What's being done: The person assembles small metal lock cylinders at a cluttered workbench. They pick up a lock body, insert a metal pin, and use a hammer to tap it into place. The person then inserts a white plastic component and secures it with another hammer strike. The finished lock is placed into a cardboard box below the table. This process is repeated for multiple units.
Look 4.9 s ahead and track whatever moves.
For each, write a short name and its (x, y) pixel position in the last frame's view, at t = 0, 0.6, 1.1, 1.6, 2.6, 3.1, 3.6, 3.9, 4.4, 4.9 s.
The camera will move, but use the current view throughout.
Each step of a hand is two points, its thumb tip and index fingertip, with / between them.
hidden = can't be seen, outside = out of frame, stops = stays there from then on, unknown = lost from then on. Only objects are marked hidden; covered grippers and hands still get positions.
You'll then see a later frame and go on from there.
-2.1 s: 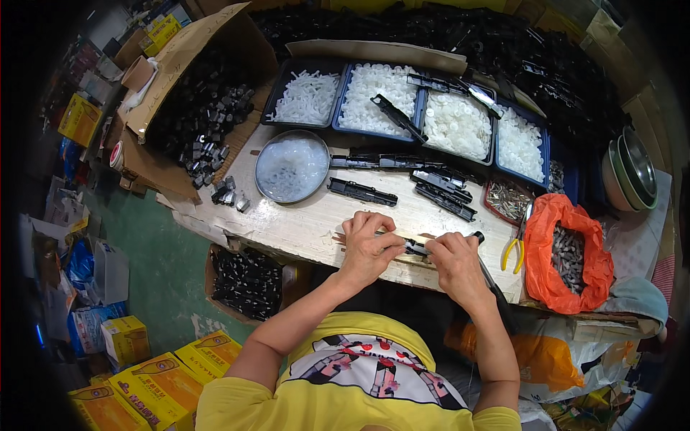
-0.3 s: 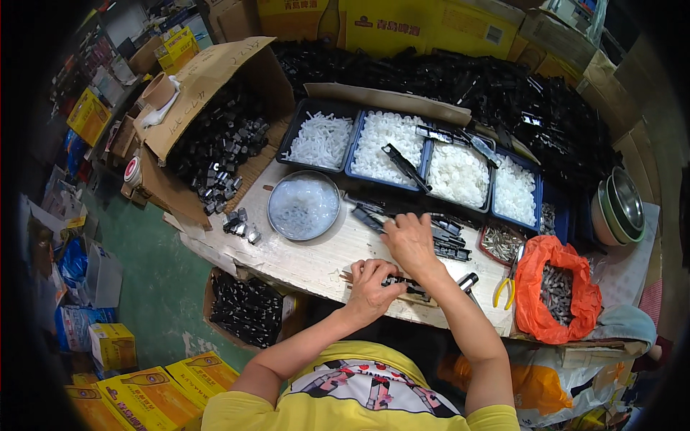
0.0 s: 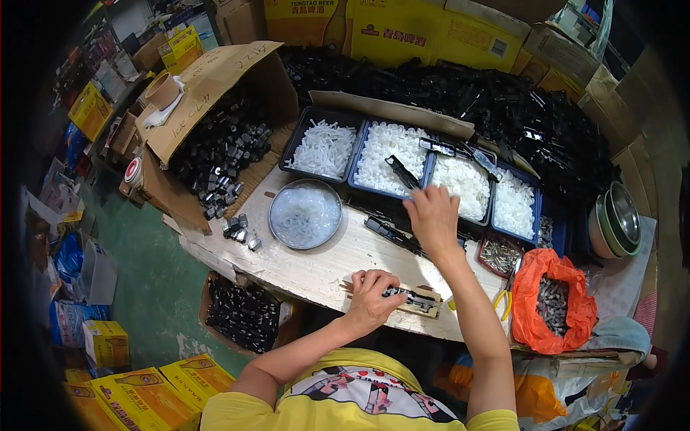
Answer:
black plastic housing cover: (406, 176) (452, 241) (391, 290) (397, 291) (396, 289) (396, 290) (395, 289) (392, 286) (399, 289) (407, 296)
left hand: (394, 302)/(402, 300) (377, 292)/(380, 280) (358, 290)/(359, 278) (374, 295)/(383, 282) (387, 292)/(374, 277) (370, 293)/(389, 294) (372, 291)/(382, 284) (377, 288)/(373, 275) (370, 290)/(392, 294) (371, 295)/(401, 296)
right hand: (406, 206)/(413, 200) (446, 247)/(453, 229) (395, 299)/(397, 283) (404, 297)/(408, 277) (452, 308)/(460, 300) (454, 309)/(460, 300) (453, 310)/(459, 302) (458, 311)/(458, 309) (459, 318)/(463, 314) (460, 324)/(463, 317)

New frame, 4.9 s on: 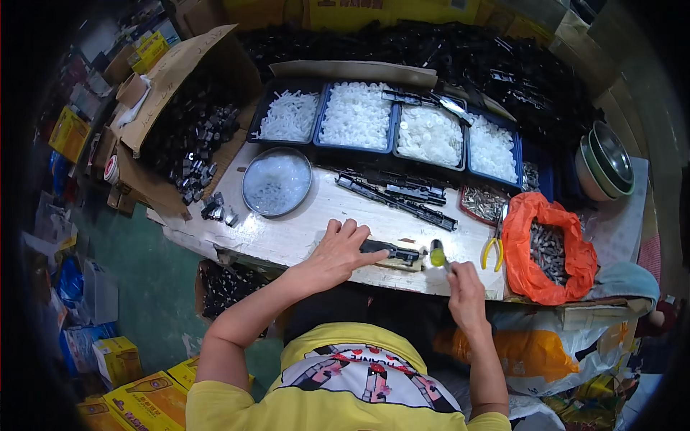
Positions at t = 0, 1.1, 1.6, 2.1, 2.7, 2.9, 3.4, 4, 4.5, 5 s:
black plastic housing cover: (388, 251) (390, 248) (378, 247) (378, 247) (387, 250) (389, 251) (345, 245) (342, 266) (336, 306) (256, 305)
yellow-faced hammer with black grip: (457, 281) (443, 286) (426, 256) (415, 252) (479, 278) (463, 263) stops
yellow-handled pliers: (495, 244) (495, 244) (495, 244) (495, 244) (495, 244) (495, 244) (492, 239) (387, 275) (392, 296) (417, 273)
left hand: (350, 254)/(382, 251) (355, 250)/(383, 235) (357, 252)/(364, 214) (342, 262)/(322, 226) (368, 260)/(368, 230) (380, 258)/(391, 239) (348, 229)/(352, 213) (360, 264)/(360, 251) (353, 285)/(363, 289) (273, 312)/(272, 304)
right hand: (449, 276)/(451, 267) (420, 274)/(427, 274) (399, 240)/(410, 240) (379, 237)/(390, 238) (459, 251)/(463, 249) (466, 250)/(474, 242) (480, 249)/(488, 248) (381, 288)/(391, 280) (390, 306)/(397, 296) (414, 283)/(426, 277)

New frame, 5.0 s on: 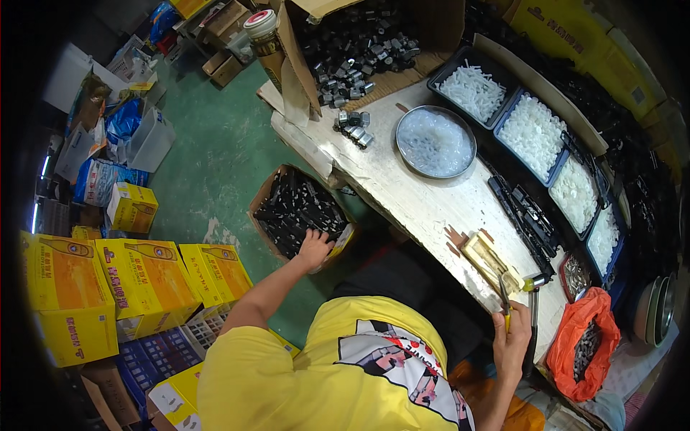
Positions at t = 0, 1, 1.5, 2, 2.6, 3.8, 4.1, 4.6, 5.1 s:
black plastic housing half: (538, 256) (538, 256) (525, 239) (501, 268) (491, 262) (496, 269) (495, 266) (501, 271) (501, 271)
yellow-handled pliers: (506, 307) (566, 311) (564, 317) stops
small shiny metal cap: hidden hidden hidden (359, 135) (366, 146) (480, 250) stops
left hand: (328, 251)/(331, 243) (293, 232)/(287, 218) (357, 157)/(355, 142) (367, 142)/(361, 130) (369, 159)/(368, 146) (471, 245)/(473, 241) (467, 242)/(468, 239) (519, 169)/(516, 158) (528, 135)/(525, 128)
right hand: (497, 314)/(506, 313) (559, 311)/(565, 313) (537, 230)/(537, 220) (512, 286)/(509, 278) (489, 287)/(490, 281) (496, 286)/(490, 277) (494, 283)/(488, 278) (563, 279)/(567, 276) (567, 278)/(566, 276)

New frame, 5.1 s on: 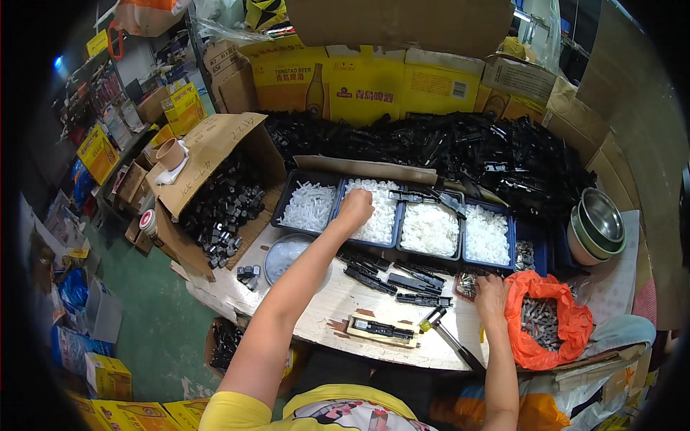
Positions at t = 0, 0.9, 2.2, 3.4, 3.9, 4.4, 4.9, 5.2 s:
small white plastic gear: hidden (377, 305) (376, 324) hidden hidden hidden hidden hidden
small white plastic gear: hidden hidden hidden hidden hidden hidden (399, 302) (385, 328)
thin metal pin: hidden hidden hidden hidden hidden hidden (424, 314) (393, 325)
left hand: (371, 208)/(368, 204) (373, 304)/(376, 296) (372, 329)/(379, 319) (404, 280)/(403, 272) (422, 233)/(420, 231) (421, 229)/(423, 225) (396, 297)/(400, 297) (382, 332)/(388, 325)
right hand: (480, 286)/(479, 285) (453, 301)/(453, 298) (379, 328)/(382, 324) (476, 295)/(476, 292) (473, 291)/(472, 288) (474, 290)/(474, 287) (432, 314)/(434, 312) (397, 324)/(401, 323)

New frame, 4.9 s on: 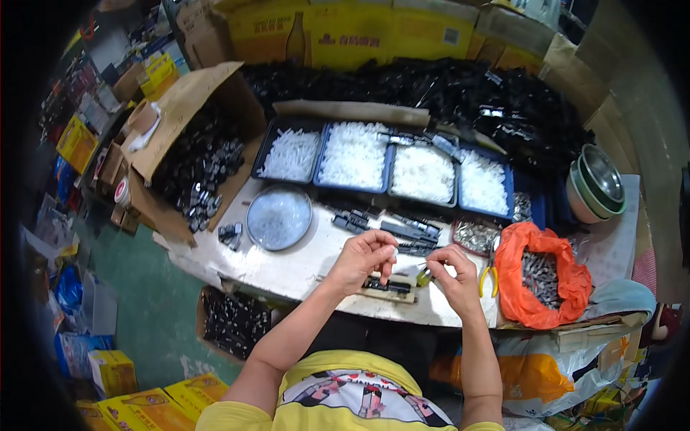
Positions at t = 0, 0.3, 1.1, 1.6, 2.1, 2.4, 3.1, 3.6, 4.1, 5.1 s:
small white plastic gear: (394, 251) (380, 280) (379, 280) hidden hidden hidden hidden hidden hidden hidden
small white plastic gear: hidden hidden hidden hidden hidden hidden hidden (457, 213) (389, 272) (388, 277)
thin metal pin: (422, 264) (388, 277) (381, 280) hidden hidden hidden hidden hidden hidden hidden
left hand: (390, 246)/(394, 245) (377, 286)/(383, 277) (374, 282)/(375, 274) (372, 291)/(374, 274) (369, 289)/(373, 278) (388, 278)/(391, 268) (471, 190)/(469, 189) (454, 208)/(461, 207) (382, 271)/(392, 264) (380, 281)/(386, 277)
right hand: (429, 264)/(432, 262) (393, 275)/(397, 274) (386, 285)/(386, 282) (392, 288)/(382, 283) (396, 287)/(386, 280) (445, 262)/(444, 256) (468, 244)/(465, 237) (474, 241)/(471, 239) (413, 273)/(409, 268) (397, 284)/(397, 277)

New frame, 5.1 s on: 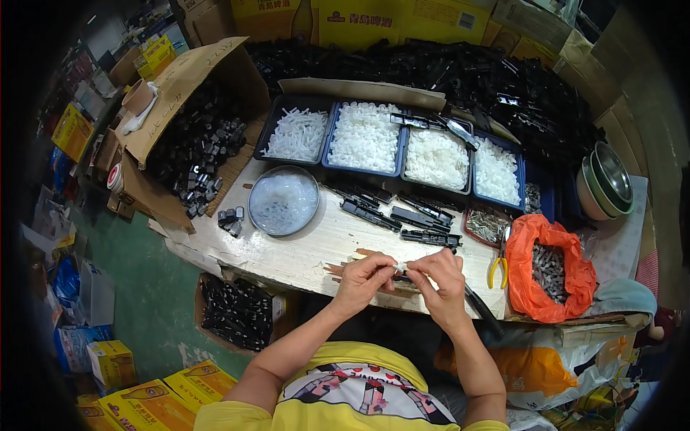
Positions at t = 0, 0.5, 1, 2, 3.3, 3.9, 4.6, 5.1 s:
black plastic housing half: (400, 277) (390, 273) stops
small white plastic rod: hidden hidden hidden hidden hidden (307, 125) (294, 129) (278, 198)
left hand: (391, 272)/(397, 268) (379, 278)/(378, 271) (379, 279)/(382, 273) (385, 278)/(388, 269) (317, 137)/(312, 133) (306, 128)/(308, 120) (293, 135)/(298, 130) (273, 207)/(278, 200)
right hand: (410, 275)/(411, 269) (401, 277)/(402, 273) (395, 277)/(396, 274) (409, 282)/(396, 273) (542, 283)/(547, 276) (556, 277)/(557, 269) (548, 277)/(552, 269) (522, 261)/(522, 248)

